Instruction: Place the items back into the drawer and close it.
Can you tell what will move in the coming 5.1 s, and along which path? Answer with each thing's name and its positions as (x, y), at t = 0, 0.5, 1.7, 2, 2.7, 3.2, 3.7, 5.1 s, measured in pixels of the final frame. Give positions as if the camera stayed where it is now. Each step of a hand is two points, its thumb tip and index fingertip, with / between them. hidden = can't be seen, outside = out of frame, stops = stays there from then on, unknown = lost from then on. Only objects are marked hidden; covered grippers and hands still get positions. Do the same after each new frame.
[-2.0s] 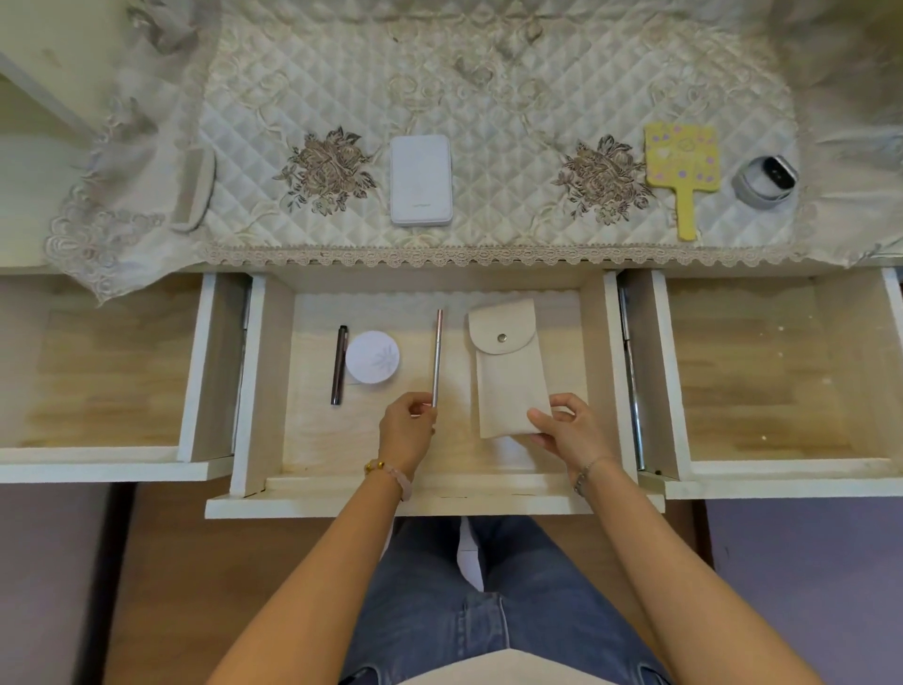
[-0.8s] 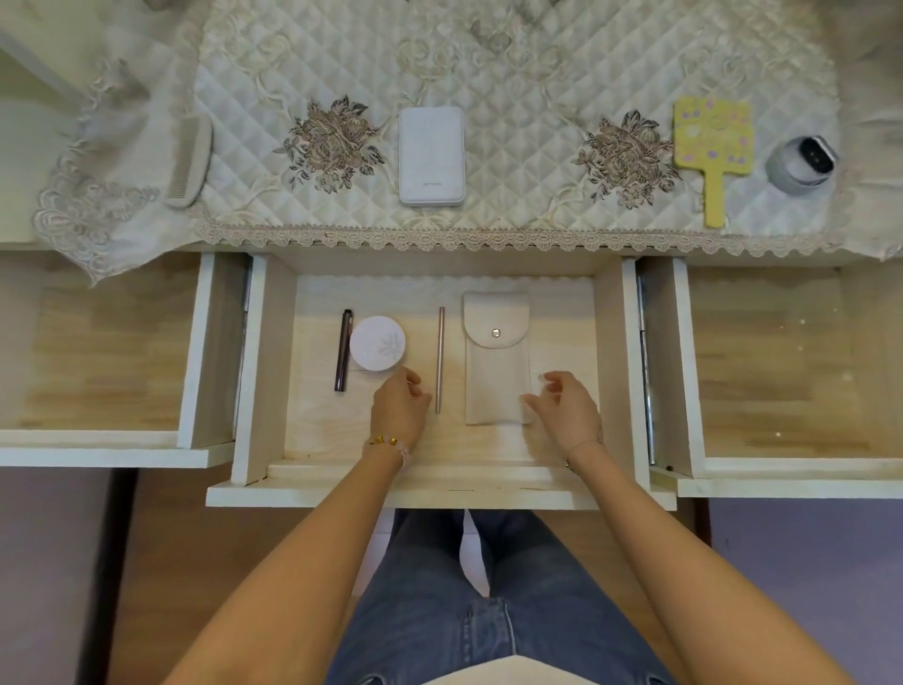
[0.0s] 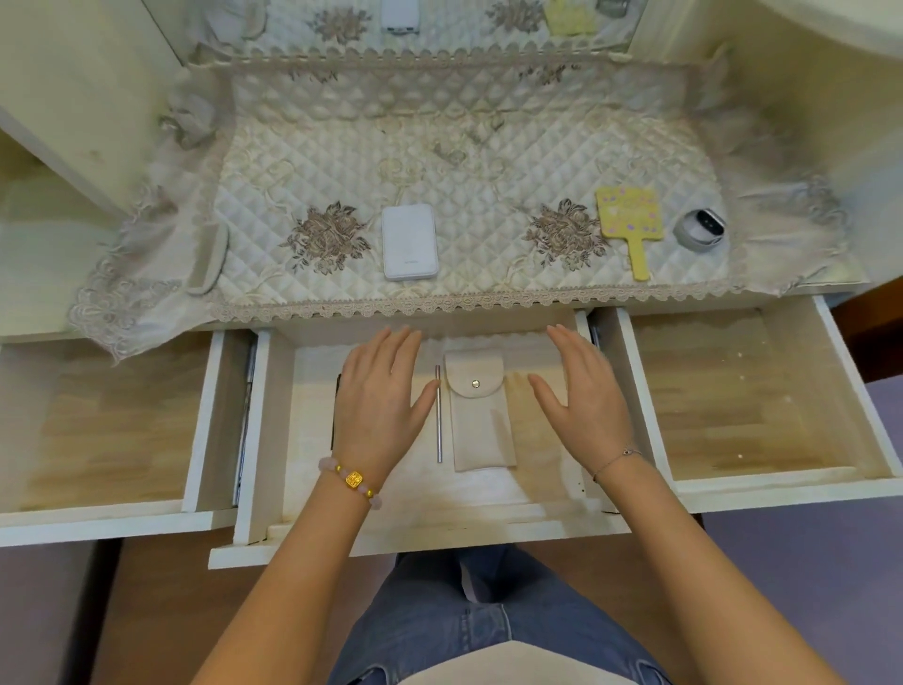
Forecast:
yellow hand mirror: (631, 222) (631, 222) (637, 218) (632, 220) (531, 251) (304, 312) (277, 264) (245, 297)
white comb: (207, 257) (207, 257) (207, 257) (207, 257) (207, 257) (207, 257) (207, 257) (139, 360)
left hand: (431, 382)/(411, 339) (483, 360)/(469, 308) (593, 314)/(560, 286) (584, 326)/(550, 301) (417, 376)/(378, 351) (174, 441)/(136, 408) (173, 318)/(142, 297) (122, 388)/(132, 379)
right hand: (533, 374)/(550, 328) (588, 370)/(616, 328) (624, 261)/(641, 258) (626, 261)/(648, 275) (531, 300)/(533, 311) (313, 366)/(316, 374) (288, 308)/(287, 319) (257, 348)/(267, 352)

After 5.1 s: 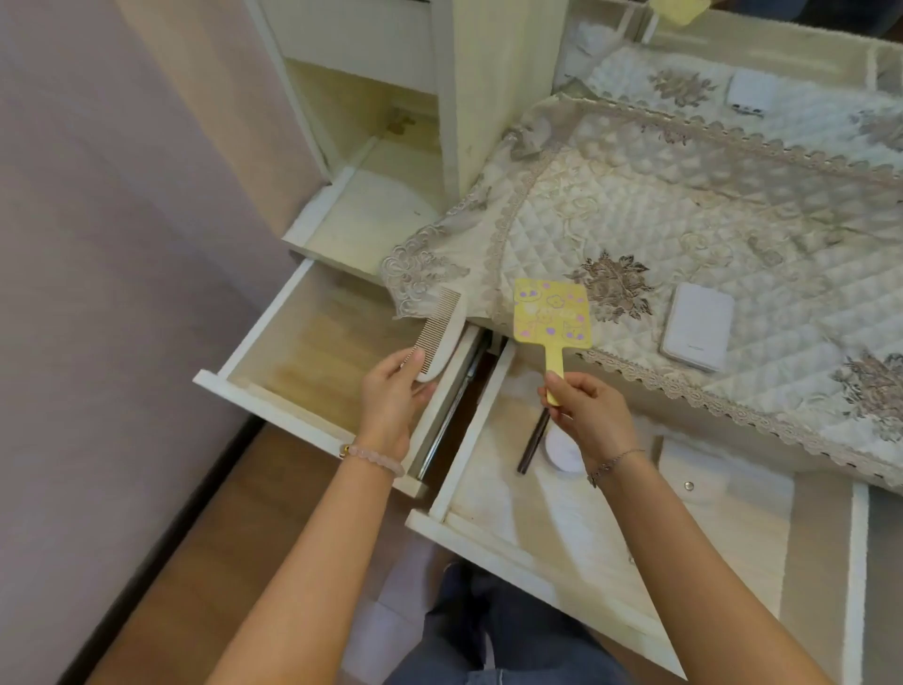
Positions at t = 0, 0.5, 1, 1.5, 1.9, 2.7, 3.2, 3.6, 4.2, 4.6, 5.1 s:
yellow hand mirror: (552, 323) (419, 387) (396, 370) (392, 354) (402, 345) (408, 360) (407, 360) (402, 355) stops
white comb: (440, 336) (304, 427) (301, 390) (322, 345) (338, 335) (343, 345) stops
left hand: (422, 354)/(426, 348) (293, 458)/(294, 447) (287, 411)/(288, 406) (306, 358)/(310, 353) (320, 347)/(326, 344) (326, 364)/(323, 355) (322, 363)/(323, 359) (325, 327)/(335, 312) (362, 327)/(374, 291) (461, 393)/(474, 346) (606, 476)/(618, 422)
right hand: (545, 374)/(543, 379) (420, 440)/(418, 451) (392, 411)/(391, 421) (383, 384)/(380, 396) (383, 371)/(385, 378) (382, 392)/(392, 394) (388, 392)/(396, 397) (372, 351)/(395, 342) (433, 369)/(476, 348) (550, 456)/(601, 431) (714, 572)/(776, 545)

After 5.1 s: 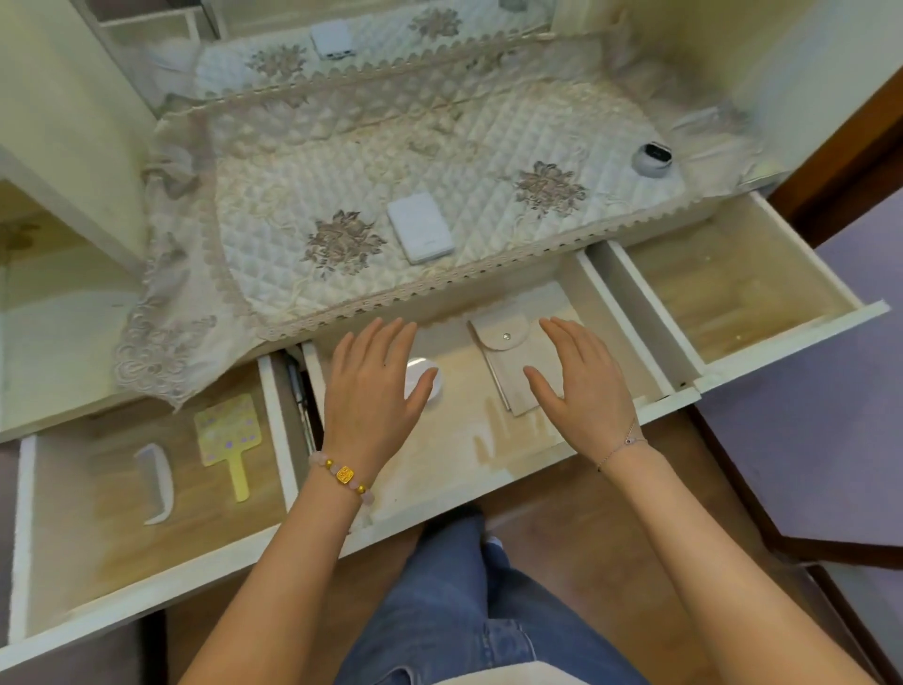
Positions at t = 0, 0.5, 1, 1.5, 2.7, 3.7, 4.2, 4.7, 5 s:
white power bank: (420, 227) (420, 227) (420, 227) (422, 224) (571, 221) (623, 217) (636, 227) (682, 279) (703, 289)
fitness band with grey strap: (652, 160) (652, 160) (652, 160) (652, 160) (652, 160) (664, 166) (701, 200) (761, 254) (766, 267)
left hand: (427, 370)/(406, 328) (468, 282)/(447, 251) (433, 240)/(395, 239) (428, 236)/(414, 237) (575, 231)/(563, 238) (631, 224)/(613, 233) (641, 237)/(626, 240) (686, 290)/(665, 293) (706, 301)/(689, 302)
right hand: (529, 367)/(545, 320) (553, 284)/(567, 244) (506, 246)/(518, 215) (504, 250)/(516, 221) (651, 206)/(652, 180) (679, 165)/(671, 168) (709, 196)/(709, 199) (765, 250)/(774, 246) (768, 261)/(770, 259)

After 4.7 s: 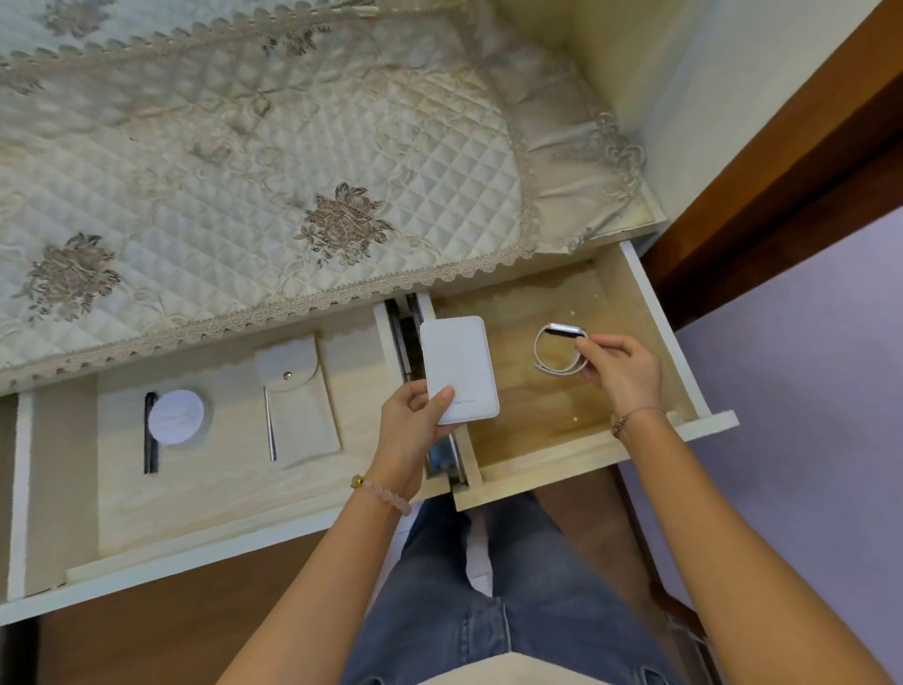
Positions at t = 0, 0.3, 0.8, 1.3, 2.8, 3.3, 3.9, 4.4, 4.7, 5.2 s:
white power bank: (460, 369) (508, 372) (506, 369) (513, 373) stops
fitness band with grey strap: (560, 349) (594, 352) (573, 350) (566, 359) stops
small white drawer with brown wood bottom: (562, 370) (562, 370) (562, 370) (562, 370) (562, 370) (562, 370) (562, 370) (562, 370) (562, 370) (550, 356)
left hand: (449, 388)/(440, 382) (499, 393)/(489, 387) (502, 389)/(488, 385) (503, 390)/(487, 385) (492, 313)/(453, 275) (507, 284)/(475, 240) (472, 316)/(464, 267) (489, 358)/(487, 316) (496, 379)/(497, 336) (494, 354)/(493, 316)
right hand: (577, 340)/(588, 337) (606, 341)/(612, 337) (579, 340)/(584, 338) (575, 353)/(578, 347) (602, 276)/(603, 219) (620, 268)/(634, 213) (579, 360)/(610, 319) (580, 435)/(644, 415) (599, 445)/(607, 435) (663, 460)/(609, 434)

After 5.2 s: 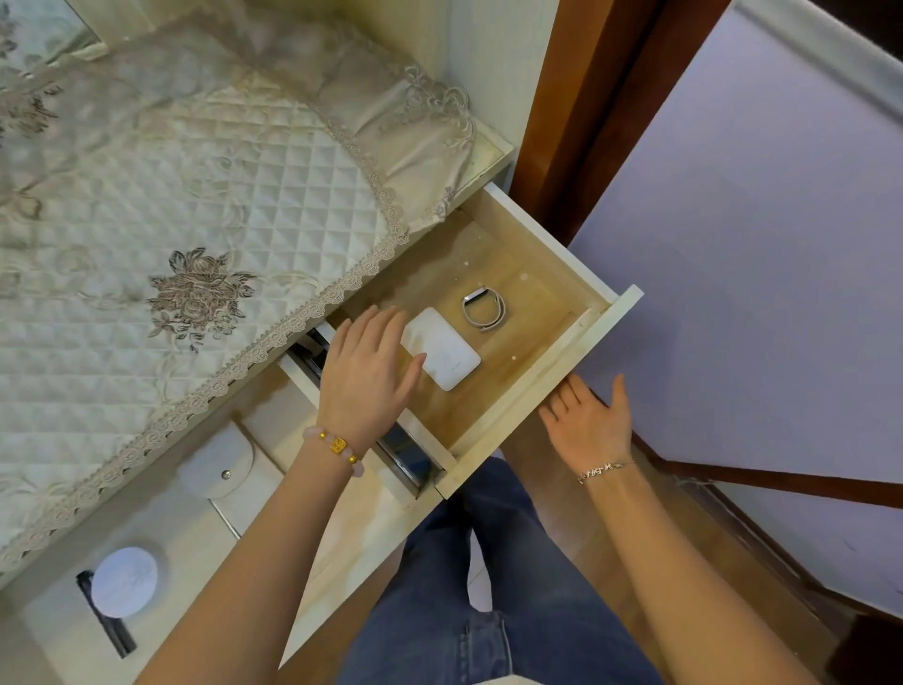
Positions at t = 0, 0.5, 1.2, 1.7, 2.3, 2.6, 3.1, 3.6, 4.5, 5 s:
small white drawer with brown wood bottom: (473, 322) (451, 296) (422, 266) (433, 250) (423, 256) stops
left hand: (417, 353)/(399, 316) (347, 291)/(322, 255) (344, 293)/(322, 257) (343, 292)/(321, 257) (319, 371)/(283, 338) (309, 419)/(267, 397) (304, 552)/(244, 559) (270, 666)/outside outside outside
right hand: (609, 368)/(556, 367) (556, 320)/(512, 328) (478, 249)/(444, 264) (464, 229)/(425, 243) (390, 303)/(386, 254) (370, 361)/(352, 299) (341, 433)/(288, 377) (292, 533)/(225, 493) (149, 596)/(98, 543) (146, 500)/(97, 457)

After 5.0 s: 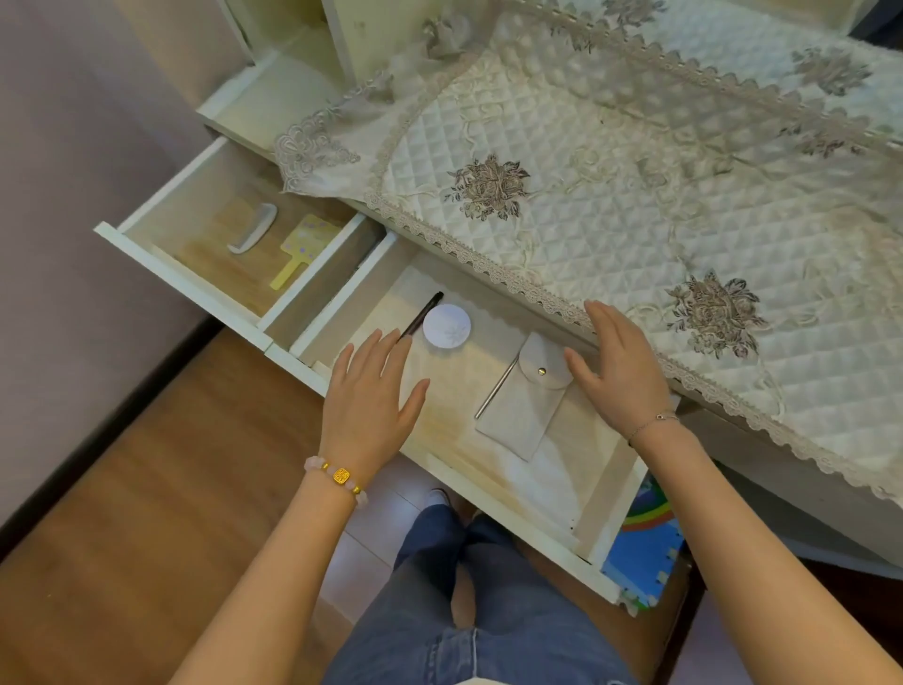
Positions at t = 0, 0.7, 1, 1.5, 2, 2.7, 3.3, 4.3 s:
wide white drawer with pale bottom: (473, 400) (473, 397) (476, 396) (492, 357) (516, 317) stops
left hand: (422, 377)/(403, 336) (384, 420)/(377, 419) (370, 410)/(394, 412) (405, 359)/(426, 370) (455, 282)/(480, 299) (438, 305)/(424, 285) (300, 411)/(264, 377) (93, 315)/(69, 287)
right hand: (568, 349)/(587, 303) (578, 347)/(591, 299) (578, 346)/(591, 298) (576, 342)/(591, 296) (578, 341)/(594, 295) (580, 326)/(597, 286) (531, 347)/(542, 297) (284, 252)/(303, 209)

